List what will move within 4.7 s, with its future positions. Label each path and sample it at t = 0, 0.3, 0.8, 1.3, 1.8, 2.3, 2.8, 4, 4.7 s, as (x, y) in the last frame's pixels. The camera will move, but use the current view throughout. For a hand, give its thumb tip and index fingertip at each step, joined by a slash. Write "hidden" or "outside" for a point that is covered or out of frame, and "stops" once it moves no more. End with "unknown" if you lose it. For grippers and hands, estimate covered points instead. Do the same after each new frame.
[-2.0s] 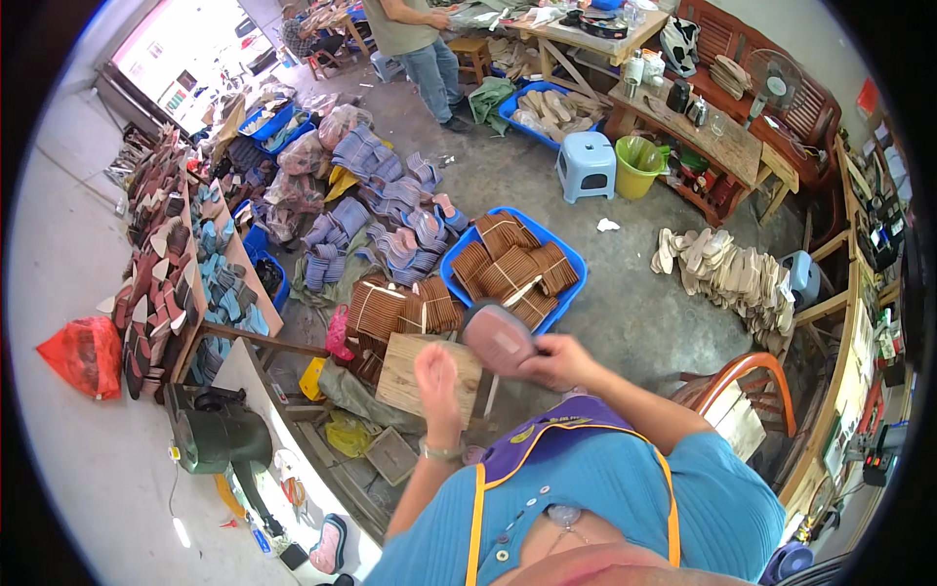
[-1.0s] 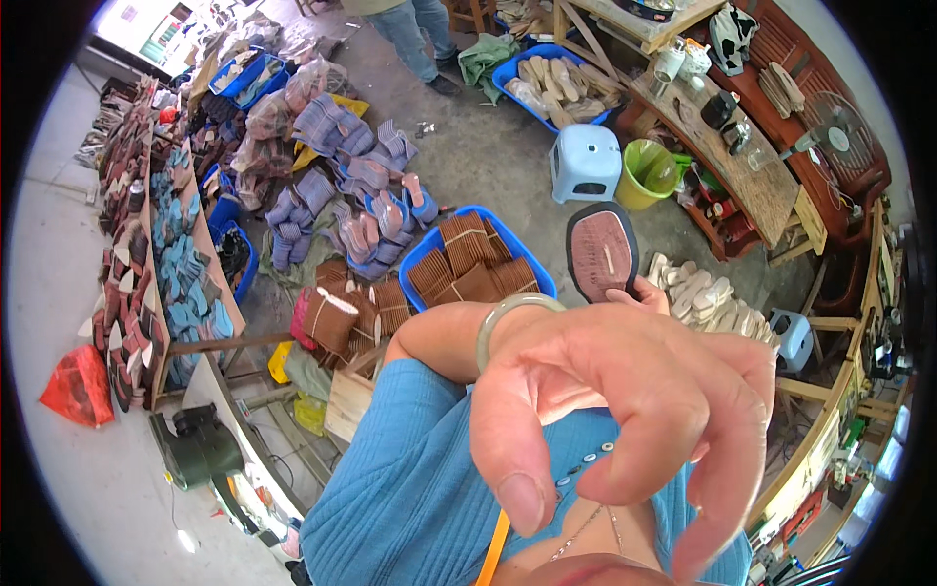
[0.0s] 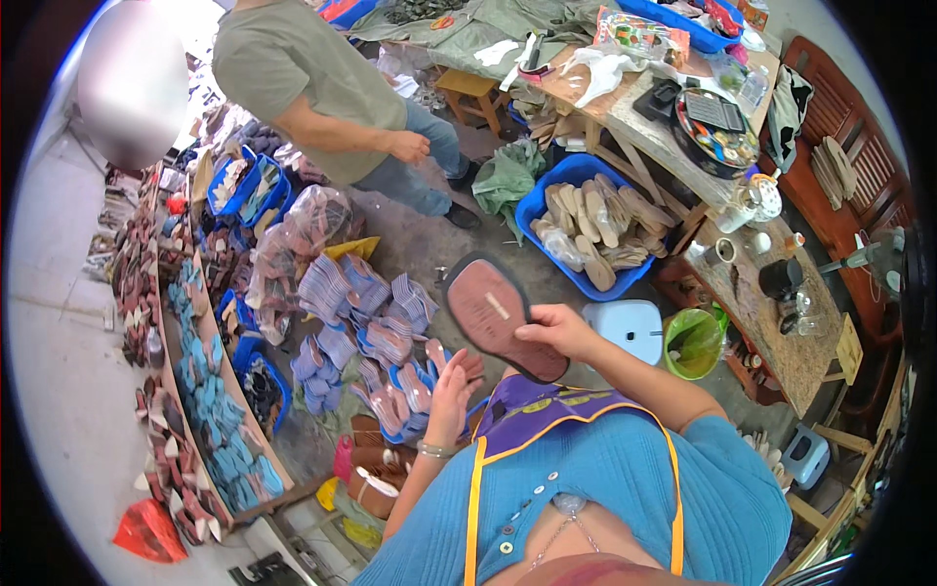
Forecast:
pink insole with black edging: (502, 319) (451, 224) (459, 118) (500, 55) (510, 25) (527, 25) (488, 40) (479, 55) (479, 56)
green tarp cover: (454, 26) (454, 26) (454, 26) (498, 12) (528, 12) outside (531, 13) (515, 21) (515, 21)
left hand: (456, 367)/(468, 353) (431, 225)/(443, 221) (436, 100)/(457, 106) (494, 37)/(474, 41) (504, 5)/(503, 12) (543, 9)/(550, 7) (478, 25)/(483, 30) (475, 33)/(472, 46) (476, 35)/(472, 48)
right hand: (518, 333)/(514, 332) (462, 239)/(458, 240) (493, 144)/(495, 144) (539, 133)/(540, 134) (499, 59)/(494, 54) (511, 64)/(510, 60) (613, 22)/(611, 14) (529, 32)/(527, 27) (508, 76)/(515, 66)

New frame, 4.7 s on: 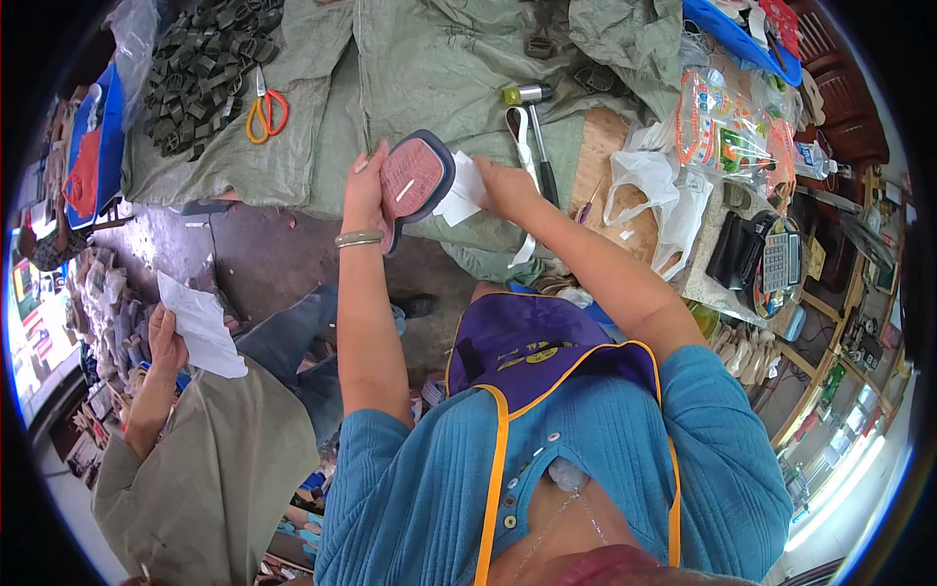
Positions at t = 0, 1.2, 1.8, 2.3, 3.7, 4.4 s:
pink insole with black edging: (411, 183) (527, 138) (676, 361) (668, 491) (725, 508) (690, 548)
green tarp cover: (447, 70) (535, 39) (574, 72) (574, 72) hidden hidden
left hand: (384, 143)/(370, 150) (579, 127)/(573, 114) (694, 324)/(687, 320) (668, 499)/(669, 492) (729, 504)/(728, 503) (689, 544)/(685, 542)
right hand: (485, 202)/(482, 167) (641, 247)/(637, 238) (664, 389)/(663, 374) (656, 498)/(658, 490) (720, 514)/(720, 510) (685, 549)/(683, 553)

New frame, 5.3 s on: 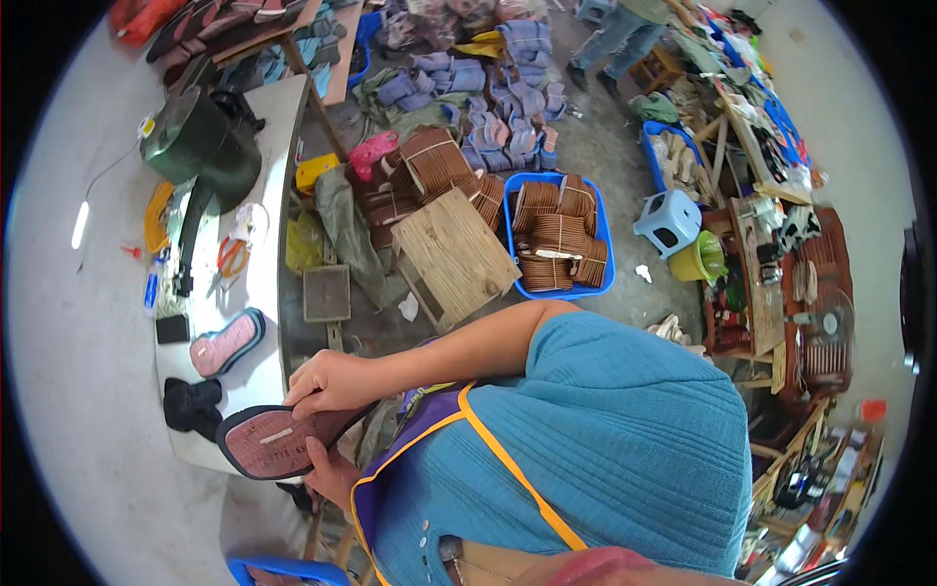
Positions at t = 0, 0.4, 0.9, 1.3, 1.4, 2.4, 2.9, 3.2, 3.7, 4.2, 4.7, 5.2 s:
pink insole with black edging: (290, 438) (246, 400) (207, 347) (191, 318) (185, 316) (183, 281) (183, 275) (180, 275) (168, 290) (181, 307) (205, 321) (215, 288)
left hand: (306, 440)/(292, 429) (256, 402)/(252, 386) (214, 347)/(215, 336) (197, 320)/(202, 310) (197, 320)/(196, 310) (185, 290)/(191, 289) (168, 283)/(182, 284) (184, 264)/(164, 263) (176, 276)/(175, 276) (175, 281)/(176, 278) (184, 280)/(183, 279) (178, 276)/(174, 289)
right hand: (307, 420)/(291, 410) (269, 387)/(261, 378) (226, 326)/(210, 321) (232, 322)/(197, 292) (218, 326)/(186, 300) (187, 277)/(182, 266) (198, 256)/(208, 277) (190, 267)/(198, 283) (183, 275)/(193, 292) (183, 266)/(195, 275) (186, 269)/(200, 278) (209, 268)/(208, 268)

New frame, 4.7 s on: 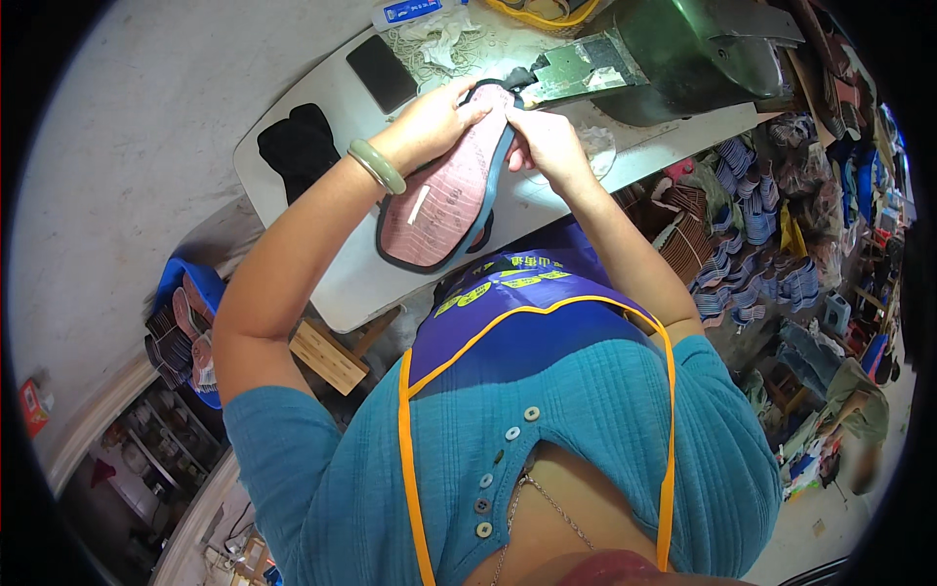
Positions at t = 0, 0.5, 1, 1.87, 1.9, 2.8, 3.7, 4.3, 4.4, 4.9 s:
pink insole with black edging: (451, 183) (501, 170) (485, 138) (469, 119) (467, 122) (472, 115) (491, 153) (497, 124) (500, 122) (458, 139)
left hand: (488, 111)/(481, 89) (485, 89)/(455, 73) (467, 58)/(436, 56) (443, 101)/(456, 65) (447, 110)/(465, 76) (472, 107)/(470, 85) (493, 115)/(451, 89) (485, 85)/(432, 78) (485, 81)/(432, 75) (418, 91)/(438, 78)
right hand: (507, 113)/(505, 144) (526, 150)/(522, 141) (529, 121)/(520, 121) (471, 137)/(469, 144) (475, 141)/(476, 144) (506, 106)/(504, 131) (507, 148)/(500, 166) (524, 156)/(508, 149) (532, 155)/(516, 146) (488, 179)/(482, 166)

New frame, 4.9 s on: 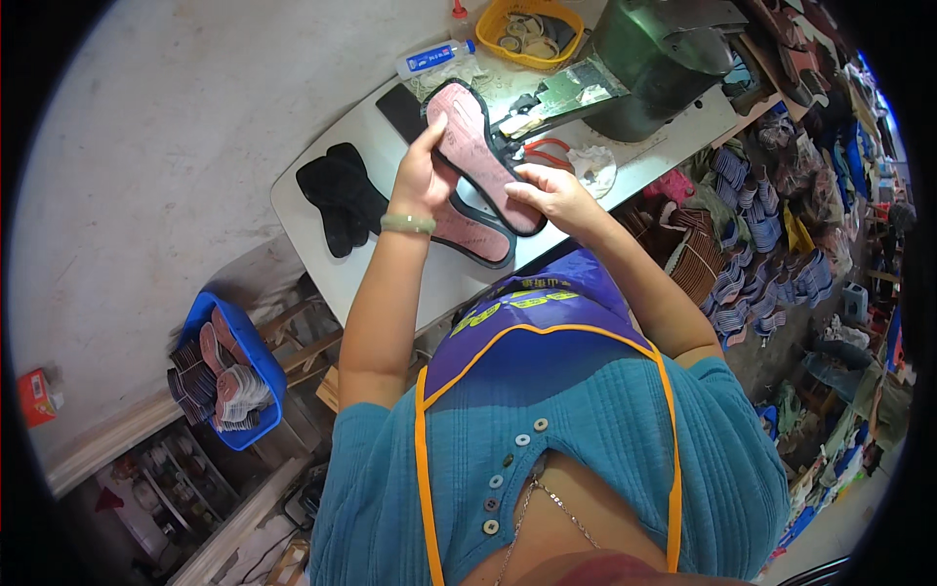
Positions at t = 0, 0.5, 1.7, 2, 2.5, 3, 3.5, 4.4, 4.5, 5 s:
pink insole with black edging: (480, 155) (476, 244) (597, 223) (631, 202) (693, 212) (722, 230) (705, 227) (703, 220) (709, 215) (692, 212)
left hand: (445, 117)/(460, 108) (470, 243)/(475, 228) (613, 235)/(607, 202) (648, 218)/(643, 193) (701, 225)/(700, 200) (729, 244)/(723, 227) (710, 239)/(707, 222) (710, 227)/(705, 209) (715, 214)/(713, 195) (692, 214)/(685, 188)
right hand: (508, 186)/(502, 179) (491, 238)/(496, 226) (615, 201)/(606, 193) (649, 193)/(645, 181) (705, 200)/(705, 190) (865, 245)/(878, 243) (865, 244)/(883, 243) (859, 189)/(861, 177) (815, 175)/(812, 154) (709, 208)/(704, 193)

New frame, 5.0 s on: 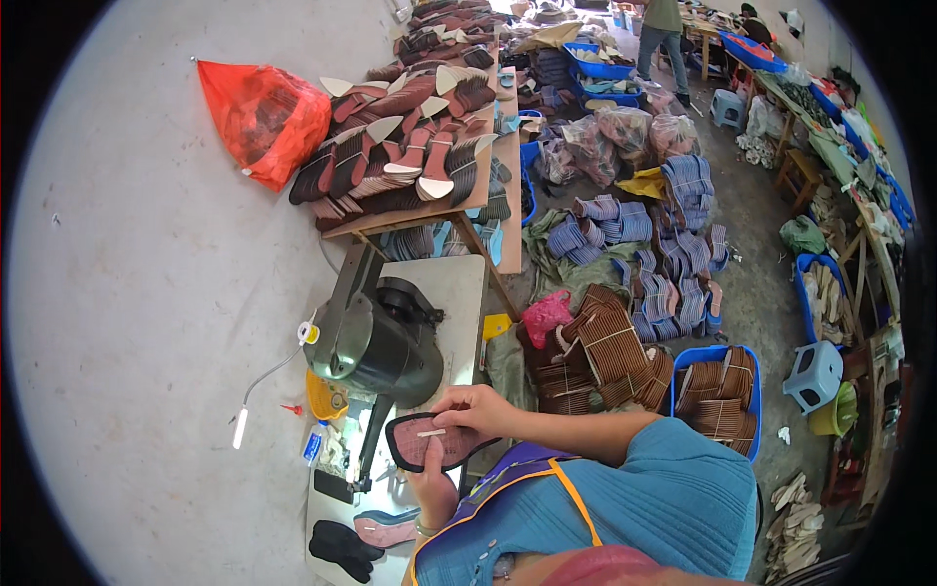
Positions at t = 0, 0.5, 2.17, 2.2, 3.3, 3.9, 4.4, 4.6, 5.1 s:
pink insole with black edging: (436, 438) (436, 443) (429, 454) (430, 453) (452, 430) (440, 430) (456, 440) (457, 438) (443, 439)
left hand: (432, 444)/(424, 429) (433, 446)/(422, 431) (427, 456)/(419, 445) (429, 455)/(420, 443) (456, 432)/(445, 419) (451, 431)/(444, 421) (462, 446)/(456, 430) (468, 444)/(461, 429) (434, 439)/(460, 426)
right hand: (440, 424)/(435, 416) (444, 424)/(440, 419) (432, 433)/(425, 431) (434, 431)/(427, 429) (459, 420)/(451, 419) (457, 408)/(449, 402) (476, 419)/(458, 416) (471, 415)/(458, 408) (468, 406)/(456, 405)

